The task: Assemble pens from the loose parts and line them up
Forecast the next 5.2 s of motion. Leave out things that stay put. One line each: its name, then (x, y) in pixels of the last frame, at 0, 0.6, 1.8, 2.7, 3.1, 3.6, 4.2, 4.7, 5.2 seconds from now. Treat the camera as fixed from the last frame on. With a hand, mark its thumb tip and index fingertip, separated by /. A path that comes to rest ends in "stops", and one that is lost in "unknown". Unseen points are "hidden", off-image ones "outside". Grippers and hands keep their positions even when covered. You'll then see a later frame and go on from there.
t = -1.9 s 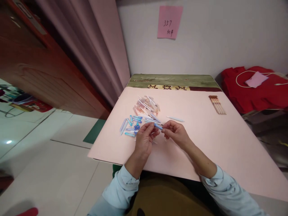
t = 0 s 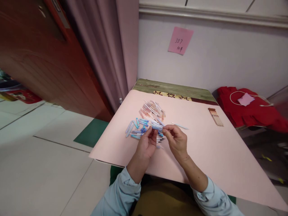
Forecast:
pale blue pen barrel with refill: (181, 127) (181, 127) (172, 132) (171, 134) (172, 135) (170, 135) (169, 135) (170, 137) (171, 138)
left hand: (151, 128)/(150, 126) (157, 130)/(157, 129) (152, 127)/(152, 127) (155, 129)/(154, 129) (155, 129)/(154, 130) (156, 129)/(154, 129) (155, 127)/(154, 129) (158, 127)/(157, 129) (160, 128)/(159, 129)
right hand: (165, 130)/(164, 129) (164, 133)/(163, 130) (177, 134)/(177, 132) (174, 136)/(175, 134) (174, 137)/(175, 136) (172, 137)/(172, 137) (171, 139)/(172, 135) (172, 140)/(173, 136) (173, 141)/(173, 139)

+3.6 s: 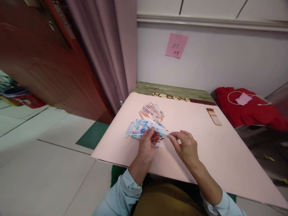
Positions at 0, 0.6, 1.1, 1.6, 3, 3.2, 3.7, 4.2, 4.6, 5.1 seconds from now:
blue pen upper section: (155, 130) (155, 129) (154, 129) (156, 129) (159, 129) (159, 129) (161, 128) (165, 133) (169, 123) (171, 116)
pale blue pen barrel with refill: (167, 134) (167, 134) (168, 136) (169, 137) (168, 140) (168, 141) (168, 141) (172, 144) (174, 134) (173, 126)
left hand: (154, 129)/(153, 129) (154, 127)/(153, 128) (156, 127)/(155, 129) (158, 127)/(157, 129) (165, 131)/(166, 133) (166, 131)/(165, 133) (167, 131)/(168, 135) (172, 136)/(172, 137) (149, 128)/(146, 127) (139, 127)/(138, 128)
right hand: (169, 136)/(170, 136) (168, 138)/(169, 134) (170, 138)/(171, 135) (170, 140)/(171, 138) (170, 140)/(166, 148) (167, 144)/(170, 145) (169, 144)/(167, 150) (172, 148)/(169, 148) (174, 135)/(171, 137) (173, 124)/(169, 126)

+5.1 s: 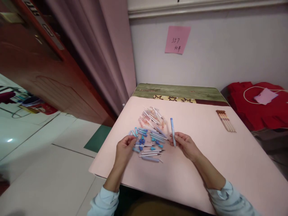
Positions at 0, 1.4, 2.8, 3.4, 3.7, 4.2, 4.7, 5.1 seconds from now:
blue pen upper section: (172, 125) (168, 130) (186, 115) stops
pale blue pen barrel with refill: (174, 139) (173, 143) (191, 126) (191, 128) (191, 126) stops
small blue pen topper: hidden (148, 130) (184, 107) stops
left hand: (137, 139)/(137, 140) (149, 132)/(146, 129) (182, 108)/(180, 106) (183, 108)/(180, 106) stops
right hand: (175, 136)/(171, 137) (172, 141)/(169, 143) (189, 127)/(184, 130) (189, 127)/(185, 130) (188, 127)/(184, 130) (187, 127)/(184, 130) stops

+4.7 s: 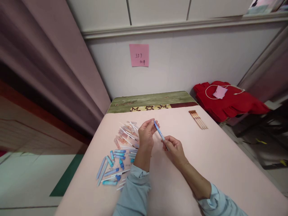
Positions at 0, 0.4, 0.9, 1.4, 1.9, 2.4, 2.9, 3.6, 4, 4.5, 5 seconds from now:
blue pen upper section: (158, 129) (158, 129) (157, 128) (155, 128) (159, 125) (190, 114) (190, 114) (192, 118) stops
pale blue pen barrel with refill: (164, 140) (164, 141) (163, 141) (160, 138) (163, 135) (193, 120) (193, 119) (197, 127) stops
small blue pen topper: (154, 122) (155, 123) (154, 122) (152, 120) (157, 118) (189, 110) (188, 111) (189, 114) stops
pile of blue pen parts: (116, 168) (116, 168) (116, 168) (116, 168) (116, 168) (116, 168) (116, 168) (116, 168) (116, 168) (129, 171) (127, 172)
left hand: (154, 120)/(153, 120) (155, 121)/(154, 121) (148, 117)/(152, 120) (156, 121)/(151, 121) (153, 123)/(151, 123) (169, 135)/(169, 135) (168, 135)/(169, 135) (171, 133)/(172, 131) (111, 149)/(113, 143) (126, 164)/(125, 152) (123, 188)/(121, 159)
right hand: (164, 139)/(162, 143) (163, 140)/(161, 144) (163, 140)/(161, 143) (161, 140)/(162, 139) (165, 138)/(165, 140) (196, 123)/(196, 124) (195, 122)/(196, 123) (180, 140)/(179, 140) (143, 199)/(147, 159) (129, 193)/(135, 156) (133, 191)/(139, 158)

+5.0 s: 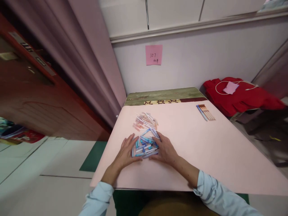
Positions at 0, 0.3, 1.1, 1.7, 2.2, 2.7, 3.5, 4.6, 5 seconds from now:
pile of blue pen parts: (145, 145) (149, 144) (157, 129) (159, 129) (156, 130) stops
pale blue empty pen barrel: hidden hidden hidden hidden hidden hidden hidden (173, 128) (179, 127)
left hand: (142, 158)/(139, 137) (147, 156)/(146, 138) (159, 136)/(159, 129) (158, 137)/(155, 127) (144, 134)/(139, 129) (145, 135)/(147, 131) (141, 125)/(143, 121) (142, 124)/(141, 122) (145, 129)/(148, 124)
right hand: (150, 160)/(153, 138) (151, 156)/(153, 136) (163, 134)/(160, 126) (169, 134)/(166, 124) (166, 143)/(166, 126) (168, 136)/(166, 130) (174, 130)/(171, 129) (175, 130)/(176, 129) (180, 126)/(181, 126)

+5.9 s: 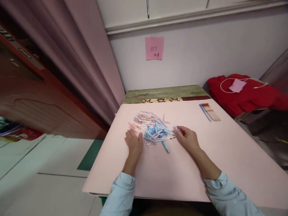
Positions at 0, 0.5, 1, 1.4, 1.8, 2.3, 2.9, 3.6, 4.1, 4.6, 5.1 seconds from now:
pile of blue pen parts: (157, 133) (157, 133) (157, 131) (159, 133) (160, 132) (161, 132) (164, 130) stops
pile of peach pen parts: (142, 120) (145, 119) (147, 116) (150, 115) stops
pale blue empty pen barrel: (176, 129) (174, 130) (173, 130) (173, 129) (176, 128) (176, 126) (179, 127) (175, 127) (177, 126) (178, 126) (180, 125)
left hand: (140, 134)/(133, 129) (143, 126)/(132, 123) (148, 120)/(141, 116) (149, 119)/(143, 115) (151, 131)/(147, 121) (161, 145)/(154, 128) (157, 130)/(158, 131) (161, 136)/(162, 136) (163, 137)/(165, 136) (159, 133)/(160, 132) (162, 136)/(162, 136)
right hand: (176, 130)/(176, 128) (174, 131)/(174, 130) (174, 132)/(173, 130) (174, 131)/(173, 129) (177, 129)/(176, 128) (178, 128)/(175, 127) (179, 127)/(178, 126) (176, 130)/(175, 128) (178, 128)/(176, 127) (179, 127)/(176, 125) (181, 126)/(180, 125)

